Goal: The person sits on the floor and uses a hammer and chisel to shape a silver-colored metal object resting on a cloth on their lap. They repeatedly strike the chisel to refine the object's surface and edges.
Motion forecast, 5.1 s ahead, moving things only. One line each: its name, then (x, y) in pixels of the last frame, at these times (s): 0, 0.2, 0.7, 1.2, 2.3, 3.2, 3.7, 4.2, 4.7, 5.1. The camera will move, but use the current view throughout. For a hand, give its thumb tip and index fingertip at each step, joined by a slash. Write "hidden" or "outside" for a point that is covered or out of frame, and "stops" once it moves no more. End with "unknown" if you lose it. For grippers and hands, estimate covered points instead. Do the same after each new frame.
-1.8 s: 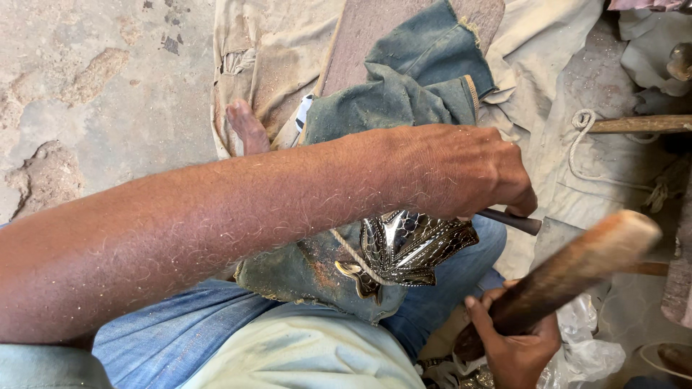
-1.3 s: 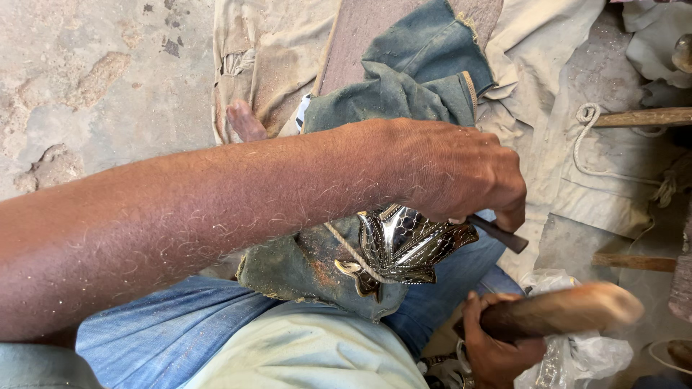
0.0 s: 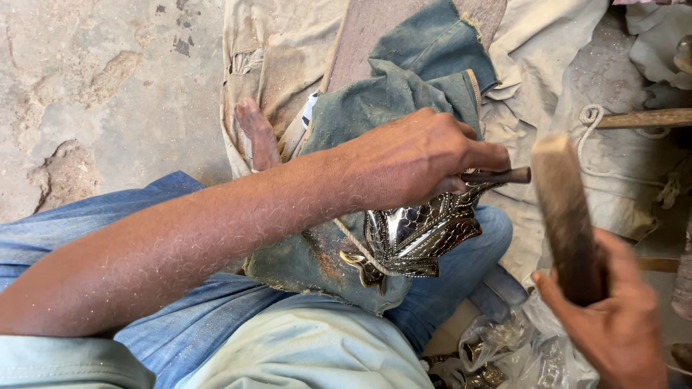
metal chisel: (491, 176) (487, 163) (453, 143) (435, 137) (505, 218) (489, 234) (503, 187) (491, 183) (450, 143) (413, 137)
wooden mallet stick: (567, 225) (582, 206) (622, 112) (583, 140) (595, 279) (553, 299) (622, 259) (682, 301) outside (556, 66)
left hand: (473, 178)/(511, 158) (468, 183)/(498, 146) (443, 172)/(453, 123) (436, 169)/(434, 119) (483, 214)/(534, 210) (498, 216)/(518, 235) (472, 206)/(527, 174) (463, 205)/(511, 161) (439, 180)/(448, 129) (425, 166)/(411, 127)
right hand: (542, 282)/(578, 238) (586, 262)/(612, 237) (612, 191)/(628, 194) (608, 187)/(628, 162) (538, 314)/(560, 312) (516, 296)/(537, 302) (533, 297)/(576, 272) (582, 289)/(637, 247) (650, 220)/(668, 207) (625, 180)/(638, 157)

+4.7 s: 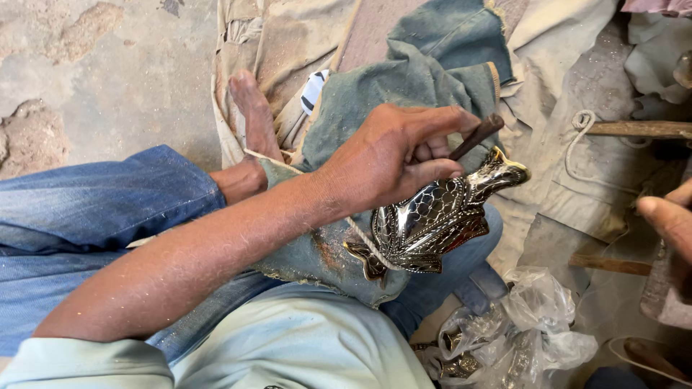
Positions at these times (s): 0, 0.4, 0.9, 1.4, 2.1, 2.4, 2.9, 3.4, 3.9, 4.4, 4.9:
metal chisel: (472, 139) (432, 129) (502, 127) (526, 154) (501, 119) (479, 119) (478, 116) (502, 125) (471, 107) (452, 105) (493, 126)
wooden mallet stick: (681, 270) (562, 68) (660, 250) (612, 211) (585, 159) (576, 125) (669, 90) (650, 155) (661, 229) outside outside
left hand: (457, 176)/(471, 125) (441, 160)/(431, 119) (481, 164)/(510, 107) (495, 171)/(549, 137) (485, 147)/(501, 104) (473, 149)/(476, 110) (474, 148)/(472, 110) (482, 155)/(511, 102) (470, 141)/(477, 88) (458, 140)/(449, 93) (481, 155)/(494, 106)
right hand: (630, 224)/(646, 214) (612, 186)/(626, 165) (593, 195)/(624, 156) (551, 255)/(584, 233) (600, 215)/(612, 197) (611, 198)/(620, 196) (619, 180)/(626, 194) (601, 215)/(609, 227) (616, 225)/(614, 231) (605, 153)/(620, 155) (607, 174)/(622, 161)

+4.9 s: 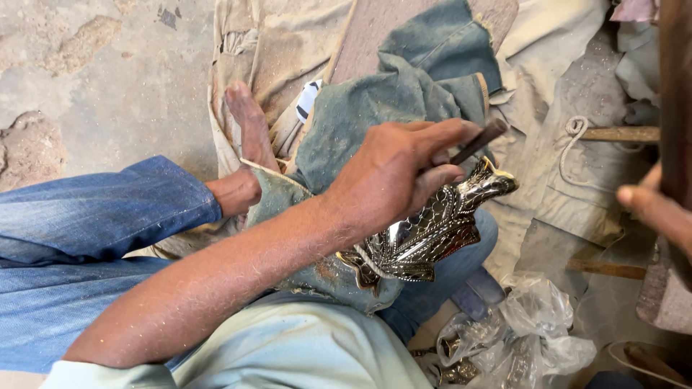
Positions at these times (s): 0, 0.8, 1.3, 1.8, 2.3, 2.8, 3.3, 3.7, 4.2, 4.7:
metal chisel: (475, 144) (498, 204) (521, 214) (520, 243) (514, 245) (515, 238) (517, 233) (517, 223) (479, 156) (435, 145)
wooden mallet stick: (676, 119) (619, 263) (579, 276) (571, 312) (572, 307) (608, 338) (606, 304) (610, 338) (538, 278) (674, 170)
left hand: (465, 172)/(475, 125) (465, 220)/(518, 188) (492, 222)/(543, 210) (478, 244)/(544, 238) (505, 233)/(542, 238) (489, 225)/(538, 226) (487, 234)/(544, 227) (490, 222)/(526, 210) (475, 187)/(488, 138) (451, 170)/(427, 153)
right hand: (595, 183)/(609, 170) (543, 280)/(594, 260) (509, 305)/(538, 284) (496, 331)/(526, 321) (514, 332)/(536, 326) (512, 320)/(531, 323) (511, 307)/(532, 308) (536, 303)/(554, 308) (498, 288)/(512, 268) (592, 230)/(614, 202)

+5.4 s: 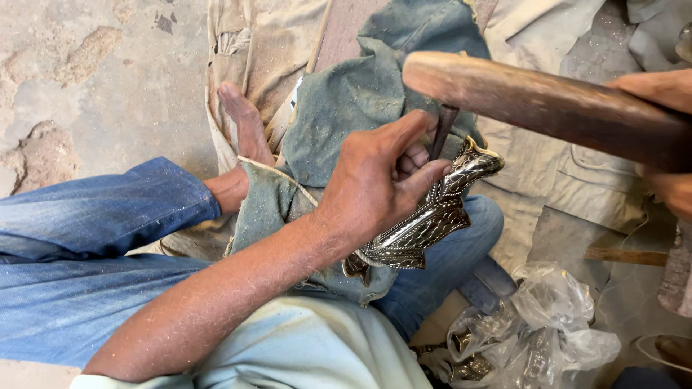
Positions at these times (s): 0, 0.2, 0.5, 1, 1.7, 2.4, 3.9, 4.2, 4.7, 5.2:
metal chisel: (441, 135) (451, 142) (452, 149) (463, 162) (395, 151) (442, 162) (422, 182) (451, 208) (392, 151) (388, 149)
wooden mallet stick: (557, 111) (561, 118) (577, 112) (559, 164) (528, 255) (658, 135) (600, 195) (664, 263) (647, 244) (601, 196)
left hand: (444, 168)/(431, 131) (447, 175)/(444, 130) (449, 182)/(449, 137) (451, 191)/(462, 148) (397, 184)/(403, 136) (425, 199)/(442, 144) (419, 208)/(431, 152) (426, 226)/(468, 186) (396, 186)/(384, 141) (395, 184)/(383, 142)
right hand: (615, 143)/(632, 132) (613, 161)/(630, 154) (619, 195)/(638, 196) (632, 221)/(646, 224) (505, 256)/(516, 235) (619, 217)/(647, 185) (601, 273)/(629, 256) (572, 307)/(596, 307) (629, 217)/(640, 225) (593, 157)/(606, 158)

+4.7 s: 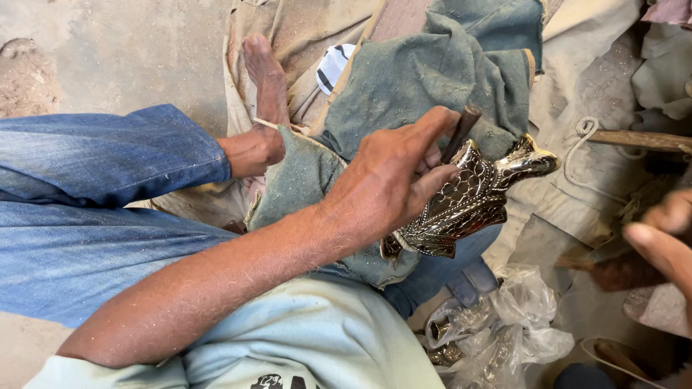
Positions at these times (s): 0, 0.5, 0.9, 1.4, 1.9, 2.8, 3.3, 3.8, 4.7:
metal chisel: (457, 138) (452, 135) (475, 165) (455, 139) (501, 179) (500, 243) (491, 169) (466, 156) (433, 148)
wooden mallet stick: (643, 259) (600, 210) (576, 183) (639, 270) (587, 218) (543, 291) (617, 295) (571, 180) (566, 108)
left hand: (452, 174)/(454, 126) (450, 172)/(449, 127) (459, 184)/(489, 144) (458, 172)/(457, 128) (472, 199)/(515, 157) (491, 228)/(520, 234) (468, 198)/(504, 151) (458, 184)/(473, 139) (446, 175)/(434, 136)
right hand: (633, 234)/(640, 242) (597, 173)/(606, 176) (605, 243)/(609, 242) (631, 210)/(647, 224) (597, 265)/(596, 273) (511, 282)/(543, 289) (568, 287)/(615, 250) (602, 235)/(614, 214) (614, 197)/(618, 191)

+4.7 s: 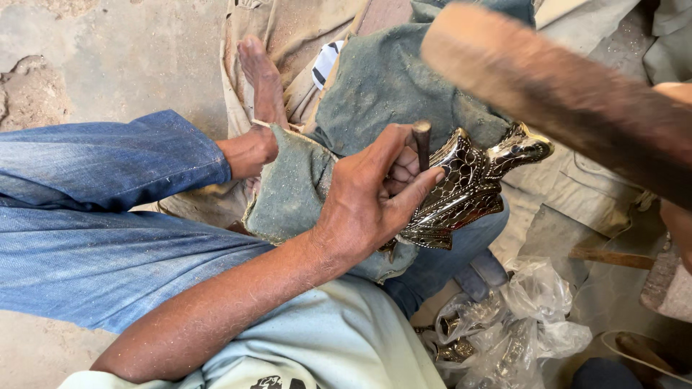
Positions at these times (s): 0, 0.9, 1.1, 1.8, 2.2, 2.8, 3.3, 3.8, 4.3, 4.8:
metal chisel: (423, 150) (491, 180) (502, 193) (496, 236) (487, 257) (426, 154) (444, 158) (480, 158) (511, 194) (516, 232)
wooden mallet stick: (573, 99) (659, 321) (655, 253) (600, 300) (528, 293) (677, 230) (546, 141) (587, 173) (639, 230) (606, 299)
left hand: (438, 178)/(424, 138) (460, 205)/(490, 165) (477, 207)/(525, 176) (471, 230)/(524, 236) (481, 244)/(499, 250) (445, 178)/(428, 138) (453, 182)/(436, 158) (474, 185)/(487, 141) (483, 202)/(528, 180) (505, 217)/(523, 225)
right hand: (627, 191)/(632, 185) (623, 269)/(635, 269) (591, 275)/(603, 272) (525, 271)/(545, 277) (514, 272)/(541, 280) (595, 252)/(638, 217) (612, 205)/(621, 177) (610, 233)/(626, 209) (564, 267)/(587, 264) (526, 256)/(551, 268)

